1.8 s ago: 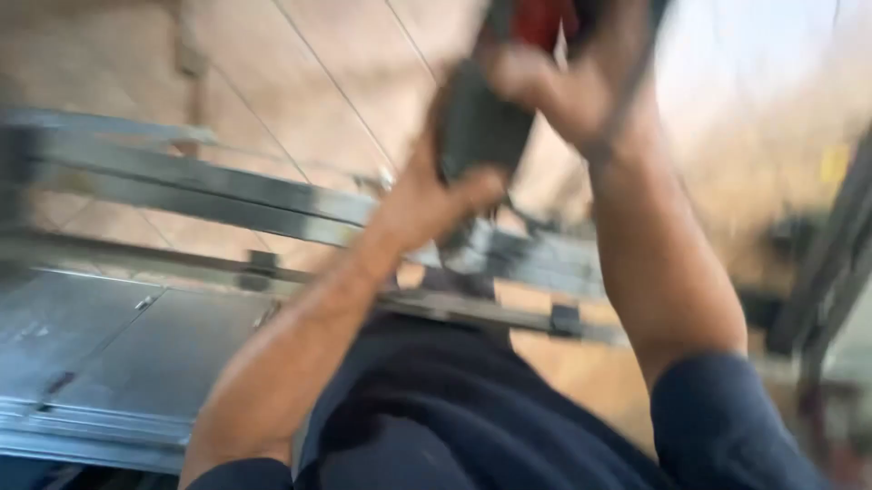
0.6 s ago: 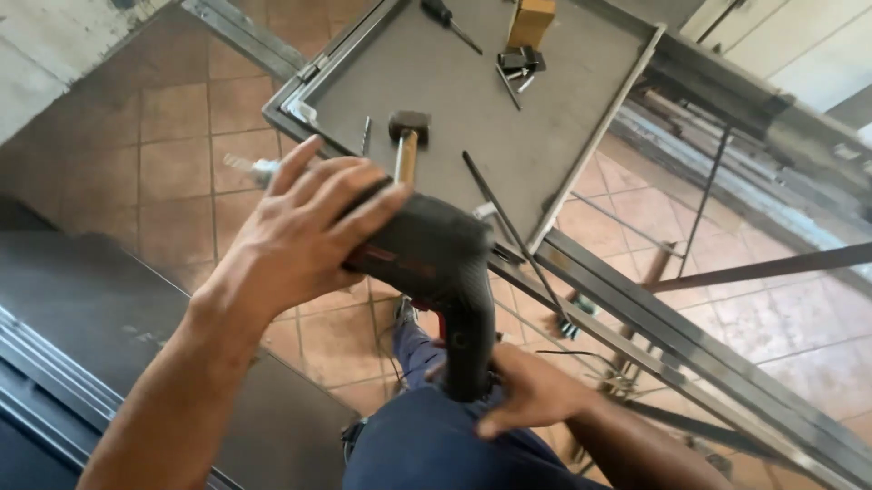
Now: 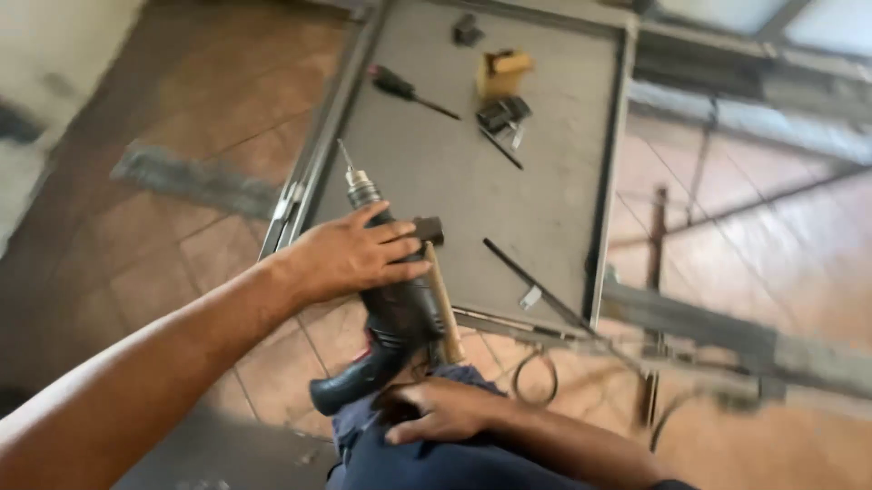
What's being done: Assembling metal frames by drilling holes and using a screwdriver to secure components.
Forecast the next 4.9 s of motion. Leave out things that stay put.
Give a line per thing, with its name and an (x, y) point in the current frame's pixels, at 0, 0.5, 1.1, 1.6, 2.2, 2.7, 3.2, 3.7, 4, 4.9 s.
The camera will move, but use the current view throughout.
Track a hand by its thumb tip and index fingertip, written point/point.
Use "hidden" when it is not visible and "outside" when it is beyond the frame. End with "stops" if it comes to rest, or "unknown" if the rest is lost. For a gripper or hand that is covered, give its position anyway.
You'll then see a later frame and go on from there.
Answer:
black and red electric drill: (392, 293) (343, 235) (353, 232) stops
black-handled screwdriver: (410, 94) (410, 94) (410, 94) (448, 191) (497, 320) (501, 304) (496, 302) (490, 305) (499, 305) (499, 275)
small cardboard box: (501, 73) (501, 73) (501, 73) (501, 73) (491, 202) (477, 207) (489, 233) (493, 226) (489, 221) (498, 236)
small white plastic catch: (530, 297) (530, 297) (524, 275) (532, 310) hidden hidden hidden hidden hidden hidden
left hand: (381, 260)/(425, 262) (356, 222)/(373, 222) (380, 145)/(405, 140) (441, 50)/(446, 49) (458, 185)/(467, 170) (492, 176)/(505, 186) (475, 219)/(468, 225) (480, 215)/(469, 225) (487, 206)/(478, 206) (491, 210)/(486, 212)
right hand: (391, 433)/(388, 408) (416, 379)/(428, 357) (514, 296)/(537, 288) (523, 313)/(537, 289) (461, 281)/(476, 274) (432, 283)/(448, 286) (446, 306)/(466, 307) (436, 307)/(447, 307) (444, 309)/(453, 308) (460, 281)/(467, 279)

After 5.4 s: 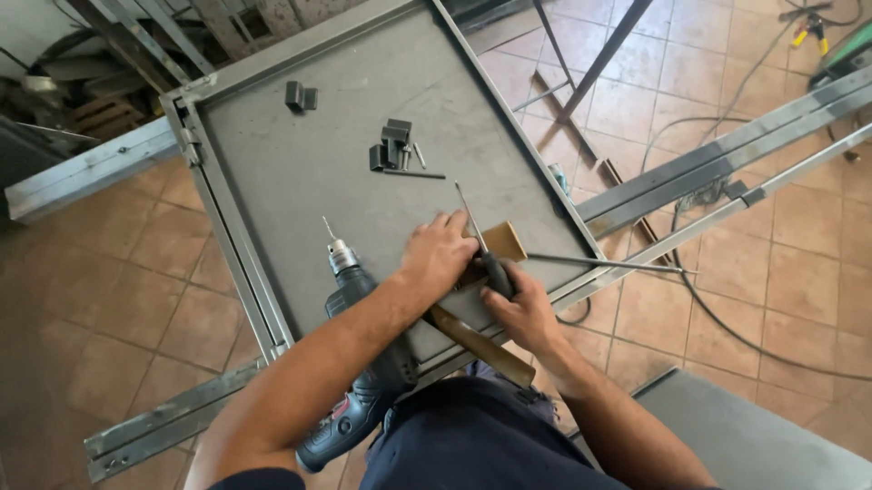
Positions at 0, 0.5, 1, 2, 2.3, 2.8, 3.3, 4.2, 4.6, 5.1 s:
black-handled screwdriver: (486, 255) (482, 257) (486, 247) (757, 391) outside outside outside outside outside outside
small cardboard box: (496, 249) (491, 249) (487, 241) (479, 262) (479, 262) hidden hidden hidden hidden hidden
left hand: (468, 250)/(463, 254) (465, 243)/(461, 243) (474, 239)/(471, 232) (726, 416)/(721, 406) (843, 417)/(835, 410) outside outside outside outside outside
right hand: (478, 292)/(485, 278) (481, 292)/(490, 284) (485, 286)/(495, 279) (731, 423)/(734, 393) outside outside outside outside outside outside

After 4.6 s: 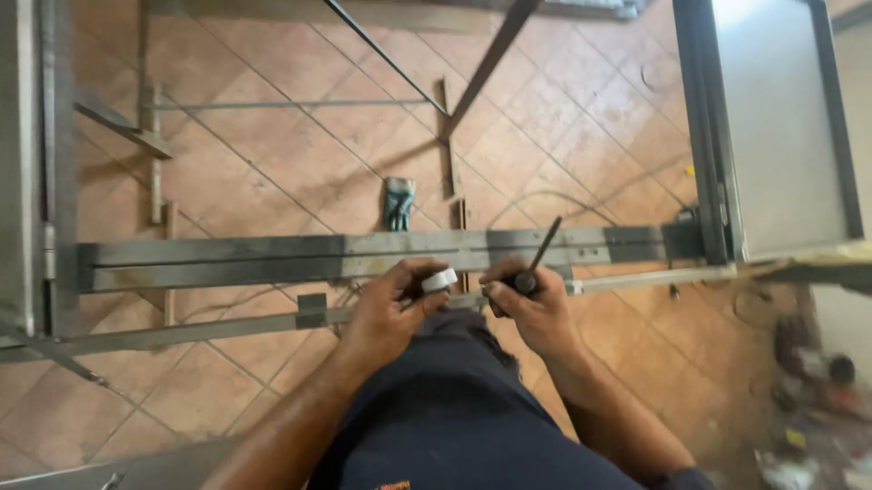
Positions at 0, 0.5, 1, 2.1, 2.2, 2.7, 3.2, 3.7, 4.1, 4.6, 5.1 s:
black-handled screwdriver: (531, 269) (540, 281) (537, 285) (542, 279) (545, 273) (575, 326) (578, 325) (580, 335) (574, 333) (573, 330) (572, 320)
small white plastic catch: (437, 282) (472, 291) (501, 308) (501, 318) (483, 308) (465, 311) (475, 324) (479, 328) (484, 340) (485, 338) (483, 328)
left hand: (442, 282)/(437, 257) (493, 304)/(478, 285) (519, 316)/(503, 294) (505, 326)/(507, 324) (496, 323)/(502, 320) (473, 316)/(478, 328) (483, 325)/(487, 336) (490, 331)/(488, 340) (496, 344)/(489, 339) (503, 349)/(490, 341) (499, 338)/(490, 334)
right hand: (486, 278)/(484, 273) (490, 289)/(494, 281) (510, 305)/(512, 289) (510, 322)/(516, 296) (529, 316)/(526, 287) (583, 341)/(580, 325) (586, 329)/(583, 328) (590, 344)/(588, 336) (573, 363)/(579, 329) (571, 368)/(584, 333) (572, 352)/(572, 319)

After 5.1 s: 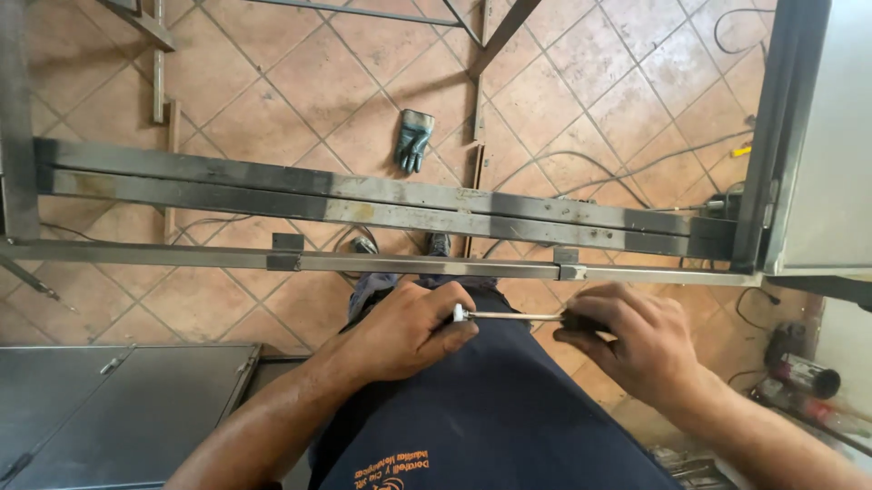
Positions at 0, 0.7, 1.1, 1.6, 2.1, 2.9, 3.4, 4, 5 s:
black-handled screwdriver: (561, 318) (559, 345) (551, 332) (543, 335) (578, 297) (504, 174) (545, 220) (608, 276) (571, 211)
small white plastic catch: (459, 313) (458, 325) (452, 319) (442, 323) (425, 279) (491, 200) (461, 253) (466, 252) (455, 271)
left hand: (474, 328)/(466, 320) (474, 335)/(464, 326) (472, 335)/(465, 328) (465, 336)/(455, 326) (439, 283)/(453, 273) (497, 208)/(496, 190) (459, 258)/(454, 243) (464, 258)/(455, 244) (454, 275)/(457, 267)
right hand: (554, 352)/(562, 317) (556, 338)/(557, 332) (557, 329)/(565, 316) (544, 330)/(557, 318) (530, 311)/(552, 291) (500, 202)/(501, 199) (539, 243)/(541, 232) (613, 299)/(612, 272) (583, 230)/(574, 202)

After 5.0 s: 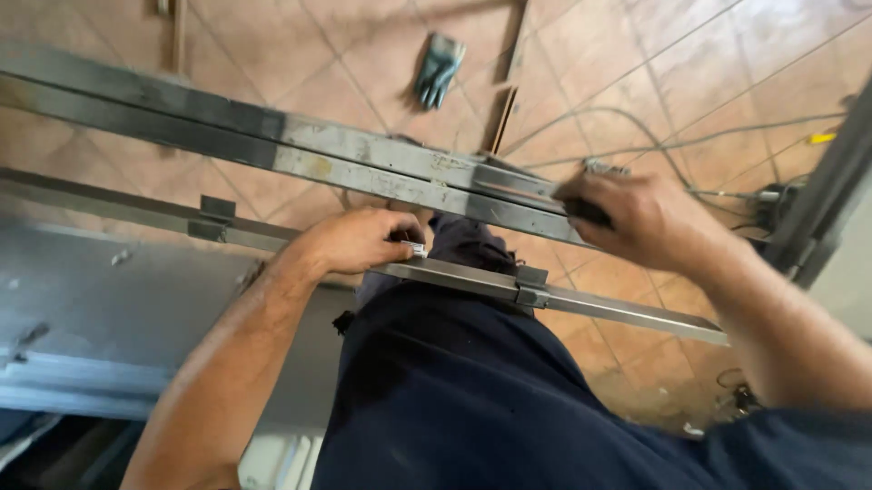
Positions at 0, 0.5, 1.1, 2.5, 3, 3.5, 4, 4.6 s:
black-handled screwdriver: (561, 203) (515, 181) (489, 190) (431, 194) (433, 191) (443, 192) (447, 185) (459, 178)
left hand: (412, 254)/(421, 244) (410, 251)/(420, 243) (406, 250)/(411, 248) (394, 246)/(389, 259) (402, 247)/(403, 252) (410, 250)/(414, 249) (399, 244)/(404, 245) (412, 244)/(416, 252)
right hand: (570, 229)/(567, 193) (524, 188)/(509, 177) (499, 195)/(489, 176) (445, 171)/(432, 185) (440, 188)/(442, 178) (452, 188)/(452, 169) (461, 173)/(443, 168) (477, 187)/(461, 171)

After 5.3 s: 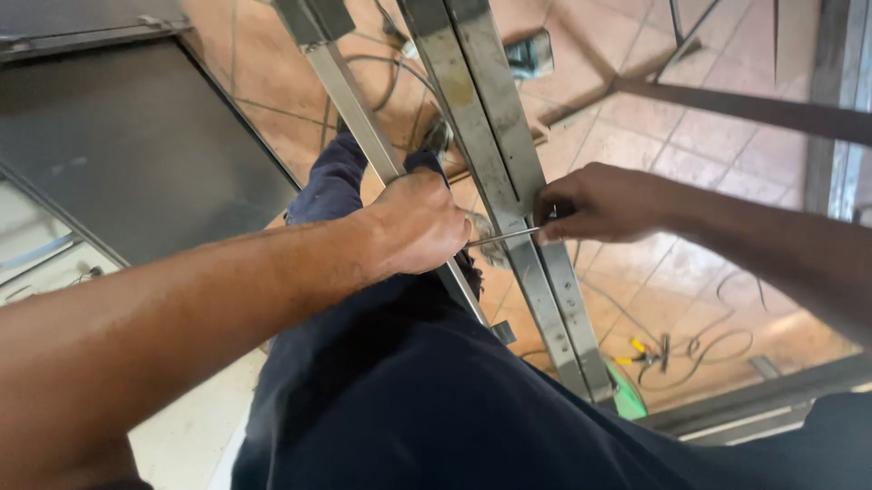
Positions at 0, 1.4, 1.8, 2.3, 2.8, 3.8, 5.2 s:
black-handled screwdriver: (537, 229) (539, 223) (541, 228) (543, 230) (541, 228) (555, 231) (561, 250)
left hand: (449, 229)/(438, 235) (453, 232)/(441, 239) (452, 237)/(441, 241) (450, 235)/(442, 240) (449, 233)/(435, 240) (447, 262)/(441, 229) (467, 261)/(449, 234)
right hand: (544, 242)/(542, 233) (549, 237)/(542, 211) (555, 255)/(544, 224) (551, 247)/(551, 233) (546, 243)/(553, 225) (561, 255)/(559, 234) (581, 262)/(570, 233)

